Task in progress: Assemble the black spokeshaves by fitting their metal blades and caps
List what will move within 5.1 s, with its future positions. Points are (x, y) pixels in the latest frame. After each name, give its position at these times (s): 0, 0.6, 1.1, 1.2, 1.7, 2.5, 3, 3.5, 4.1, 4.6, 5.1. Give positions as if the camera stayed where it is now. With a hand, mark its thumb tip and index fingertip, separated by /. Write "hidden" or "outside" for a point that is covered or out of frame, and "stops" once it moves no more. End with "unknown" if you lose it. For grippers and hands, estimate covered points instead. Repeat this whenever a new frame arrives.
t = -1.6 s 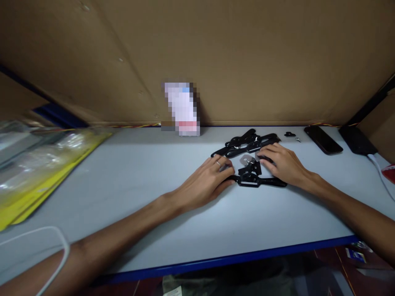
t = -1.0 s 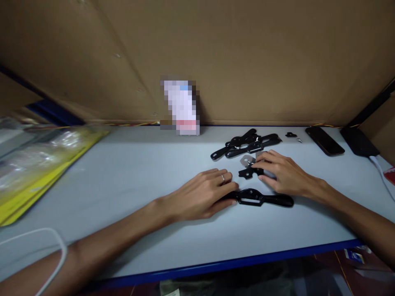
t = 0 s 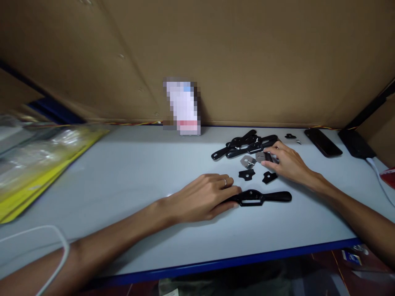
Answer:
slotted metal blade: (262, 157) (272, 166) (256, 188) (253, 192) (252, 195) (252, 197) (252, 197) hidden hidden hidden hidden
black spokeshave cap: (270, 177) (270, 177) (270, 177) (270, 177) (270, 177) (270, 177) (268, 178) (251, 195) (253, 198) stops
left hand: (237, 202)/(238, 195) (236, 199)/(238, 194) (233, 195)/(240, 193) (233, 196)/(239, 194) (233, 197)/(238, 195) (238, 205)/(233, 199) stops
right hand: (263, 162)/(264, 154) (270, 162)/(270, 163) (258, 183)/(264, 184) (257, 187)/(258, 185) (256, 189)/(250, 193) (270, 156)/(271, 164) (272, 178)/(268, 172) (253, 189)/(259, 193) (296, 130)/(294, 136) (298, 143)/(295, 143) (291, 142)/(292, 144)

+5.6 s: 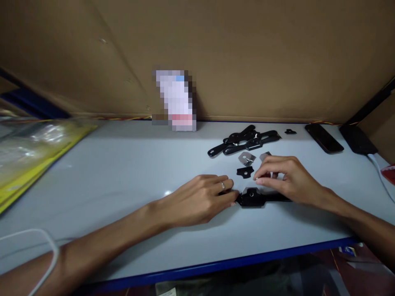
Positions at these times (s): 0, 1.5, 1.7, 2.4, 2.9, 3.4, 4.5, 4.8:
silver thumb screw: (255, 179) (249, 191) (248, 191) (252, 192) (248, 193) (248, 192) stops
right hand: (257, 180)/(257, 185) (250, 189)/(255, 193) (253, 186)/(257, 193) (257, 178)/(267, 193) (249, 194)/(260, 207) (249, 189)/(260, 202) (251, 180)/(270, 196) (251, 181)/(270, 197)

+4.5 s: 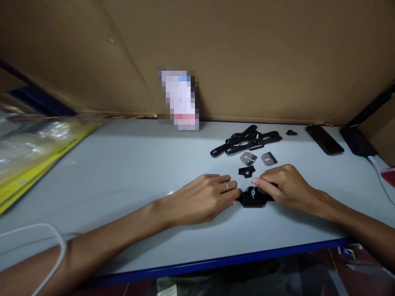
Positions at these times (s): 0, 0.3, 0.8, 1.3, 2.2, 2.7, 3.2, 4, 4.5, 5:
right hand: (253, 179)/(271, 195) (252, 180)/(270, 196) (252, 181)/(270, 195) (252, 185)/(273, 199) (249, 192)/(274, 205) (251, 187)/(274, 202) (250, 190)/(265, 203) (255, 192)/(255, 194) (255, 193)/(255, 192) (253, 192)/(260, 193)

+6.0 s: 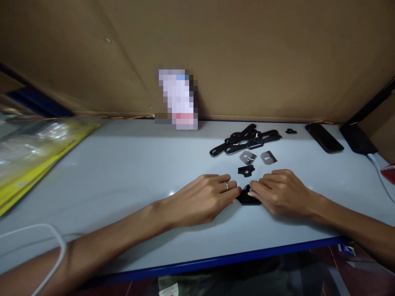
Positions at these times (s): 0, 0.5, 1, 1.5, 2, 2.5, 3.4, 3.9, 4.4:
left hand: (233, 195)/(234, 197) (233, 195)/(234, 197) (234, 195)/(235, 195) (234, 196)/(236, 195) (234, 196)/(235, 195) (235, 197)/(236, 196) (238, 211)/(238, 199) stops

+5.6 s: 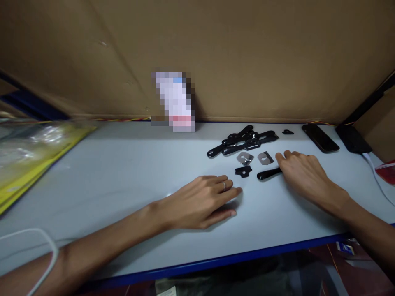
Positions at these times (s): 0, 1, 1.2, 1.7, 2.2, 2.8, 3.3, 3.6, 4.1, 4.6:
black spokeshave body: (289, 169) (298, 155) stops
black spokeshave body: (252, 143) (246, 146) (236, 152) (221, 160) (223, 164) (230, 174) (238, 193) stops
slotted metal blade: (265, 159) (265, 159) (265, 158) (264, 157) (263, 156) (274, 152) (283, 149) (285, 147) (246, 156) (246, 156)
slotted metal blade: (244, 159) (244, 159) (244, 159) (243, 165) (251, 161) (268, 146) (259, 152) (259, 152) (260, 156) (261, 157)
black spokeshave cap: (243, 171) (243, 171) (243, 171) (242, 173) (249, 172) (265, 154) (252, 166) stops
left hand: (234, 210)/(237, 197) (237, 209)/(236, 198) (237, 208)/(236, 197) (228, 175)/(230, 167) (221, 168)/(224, 161) (226, 178)/(232, 169) (236, 198)/(243, 181) (237, 198)/(237, 185) stops
right hand: (293, 164)/(282, 165) (269, 150)/(263, 140) (262, 157)/(254, 145) (252, 172)/(240, 160) (258, 175)/(248, 170) (274, 156)/(264, 156) (276, 148)/(265, 142) (289, 145)/(285, 146) (268, 156)/(256, 154) (266, 158)/(259, 157)

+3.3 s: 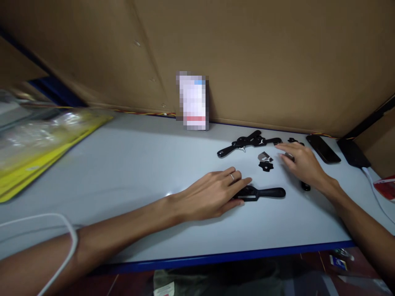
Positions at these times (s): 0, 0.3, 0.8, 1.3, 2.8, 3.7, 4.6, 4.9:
slotted metal blade: (289, 156) (290, 155) (254, 160) stops
slotted metal blade: (264, 157) (264, 157) (267, 161) (267, 161) (250, 185) (247, 188) stops
left hand: (243, 199)/(250, 183) (243, 199)/(243, 187) (243, 198)/(242, 187) (242, 199)/(241, 188) (242, 201)/(236, 191) (243, 200)/(241, 186) (243, 199)/(245, 184) (242, 197)/(244, 181)
right hand: (282, 155)/(272, 148) (294, 153)/(289, 154) (274, 162)/(263, 159) (272, 163)/(265, 161) (254, 183)/(254, 185) (261, 196)/(255, 187) (271, 193)/(265, 197) (271, 193)/(262, 194)

